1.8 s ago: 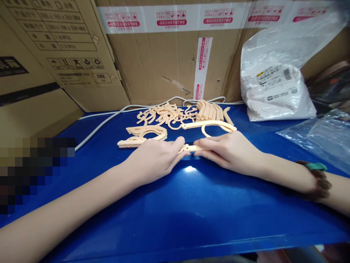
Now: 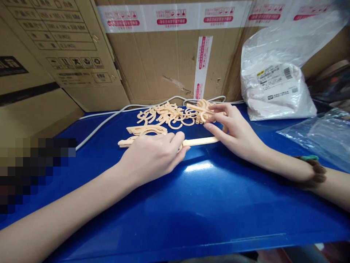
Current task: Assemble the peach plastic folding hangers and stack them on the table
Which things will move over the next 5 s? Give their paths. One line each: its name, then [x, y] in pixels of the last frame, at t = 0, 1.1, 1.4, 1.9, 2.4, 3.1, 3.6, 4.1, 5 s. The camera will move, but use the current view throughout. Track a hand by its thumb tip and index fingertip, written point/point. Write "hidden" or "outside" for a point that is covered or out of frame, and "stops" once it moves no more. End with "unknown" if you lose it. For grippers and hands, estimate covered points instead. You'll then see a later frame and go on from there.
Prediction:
peach plastic folding hanger: [209, 128] [207, 137] [208, 134] [208, 132] [209, 133] [206, 136] [205, 140] [203, 141] [197, 144]
left hand: [185, 146]/[173, 147] [185, 158]/[189, 158] [178, 148]/[189, 148] [179, 148]/[189, 143] [187, 153]/[182, 148] [187, 152]/[183, 151] [188, 152]/[185, 150] [188, 151]/[185, 149] [186, 149]/[182, 152]
right hand: [207, 126]/[205, 126] [206, 129]/[202, 131] [208, 129]/[203, 128] [209, 128]/[204, 124] [209, 128]/[202, 124] [206, 132]/[199, 133] [204, 135]/[200, 141] [202, 138]/[199, 143] [199, 144]/[197, 148]

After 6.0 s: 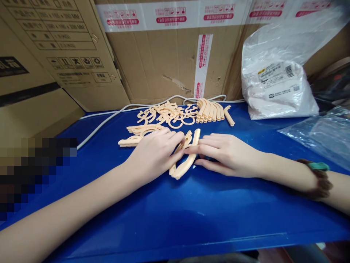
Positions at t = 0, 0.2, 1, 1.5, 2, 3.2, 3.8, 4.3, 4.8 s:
peach plastic folding hanger: [185, 155] [182, 156] [182, 155] [186, 150] [189, 148] [189, 148] [193, 150] stops
left hand: [185, 149]/[180, 148] [186, 148]/[181, 148] [184, 146]/[182, 147] [195, 158]/[193, 154] [196, 162]/[198, 161] [195, 161]/[196, 162] [197, 164]/[199, 166] [197, 164]/[197, 166] [197, 164]/[199, 164]
right hand: [198, 164]/[188, 155] [198, 158]/[191, 152] [195, 171]/[202, 165] [195, 162]/[201, 157] [205, 143]/[209, 139] [209, 123]/[203, 113] [171, 115]/[161, 108] [166, 117]/[164, 119] [170, 110]/[168, 112]

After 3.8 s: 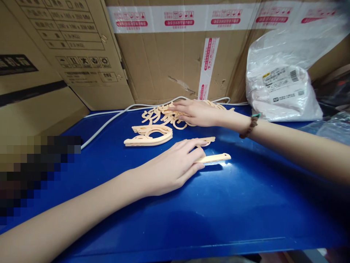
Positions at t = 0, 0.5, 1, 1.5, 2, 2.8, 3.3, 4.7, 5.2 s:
peach plastic folding hanger: [200, 150] [200, 151] [200, 150] [201, 150] [201, 150] [196, 147] [194, 147] stops
small peach plastic hanger clip: hidden hidden hidden hidden [174, 111] [228, 121] [227, 137] [211, 117] [218, 130]
left hand: [205, 165]/[206, 167] [205, 165]/[204, 167] [205, 165]/[206, 165] [205, 166]/[205, 164] [205, 166]/[207, 164] [203, 161]/[202, 164] [201, 159]/[199, 163] [202, 162]/[198, 159] [200, 160]/[196, 159]
right hand: [177, 116]/[167, 109] [172, 118]/[169, 120] [176, 111]/[173, 113] [174, 108]/[173, 109] [173, 109]/[172, 112] [234, 100]/[229, 102] [223, 114]/[222, 116] [223, 119]/[220, 115] [219, 118]/[217, 132]

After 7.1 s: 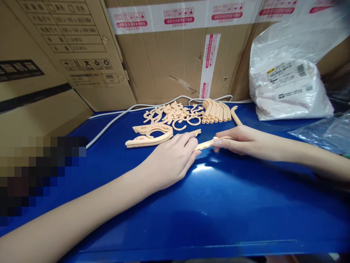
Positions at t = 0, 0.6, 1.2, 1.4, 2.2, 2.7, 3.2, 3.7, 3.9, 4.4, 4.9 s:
left hand: [200, 152]/[195, 152] [198, 151]/[196, 149] [199, 150]/[197, 146] [199, 150]/[197, 145] [200, 149]/[198, 144] [199, 150]/[199, 144] [200, 150]/[201, 142] [199, 150]/[199, 145] stops

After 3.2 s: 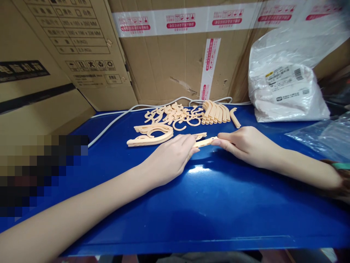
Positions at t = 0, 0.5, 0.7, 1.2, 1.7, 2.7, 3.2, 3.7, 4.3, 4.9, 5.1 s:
peach plastic folding hanger: [194, 142] [194, 142] [194, 142] [194, 142] [195, 143] [197, 145] [198, 147] [198, 147] [198, 147] [199, 149] [200, 152]
left hand: [199, 149]/[201, 142] [198, 149]/[199, 145] [198, 149]/[200, 145] [199, 150]/[201, 143] [200, 151]/[200, 145] [202, 154]/[202, 146] [200, 155]/[201, 147] [202, 156]/[201, 151] [201, 155]/[201, 149] [202, 158]/[202, 155] [207, 166]/[201, 162]
right hand: [213, 143]/[225, 152] [211, 142]/[226, 156] [211, 143]/[226, 156] [211, 142]/[227, 157] [210, 145]/[224, 156] [215, 150]/[231, 152] [214, 153]/[234, 157] [213, 155]/[237, 158] [214, 153]/[238, 157] [214, 158]/[240, 160] [217, 168]/[241, 168]

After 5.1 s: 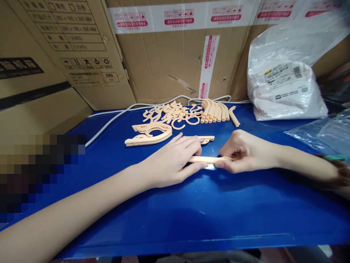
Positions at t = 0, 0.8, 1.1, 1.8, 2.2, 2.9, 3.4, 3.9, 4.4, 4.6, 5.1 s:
peach plastic folding hanger: [199, 151] [197, 155] [197, 155] [196, 155] [195, 146] [206, 150] [203, 154] [203, 142] [199, 138] [179, 113] [149, 125]
small peach plastic hanger clip: hidden [223, 159] [215, 152] [207, 167] [206, 151] [217, 151] [192, 157] [191, 151] [187, 147] [169, 121] hidden
left hand: [206, 165]/[201, 161] [209, 179]/[206, 151] [208, 178]/[203, 150] [208, 183]/[203, 139] [205, 168]/[203, 140] [188, 147]/[202, 136] [205, 172]/[202, 135] [206, 164]/[200, 127] [198, 154]/[201, 124] [179, 130]/[179, 103] [149, 135]/[148, 116]
right hand: [217, 167]/[241, 166] [211, 162]/[218, 158] [208, 174]/[219, 160] [212, 184]/[200, 162] [217, 152]/[211, 155] [217, 136]/[209, 138] [208, 149]/[199, 142] [209, 131]/[217, 143] [222, 110]/[212, 136] [219, 117]/[210, 129] [206, 153]/[198, 139]

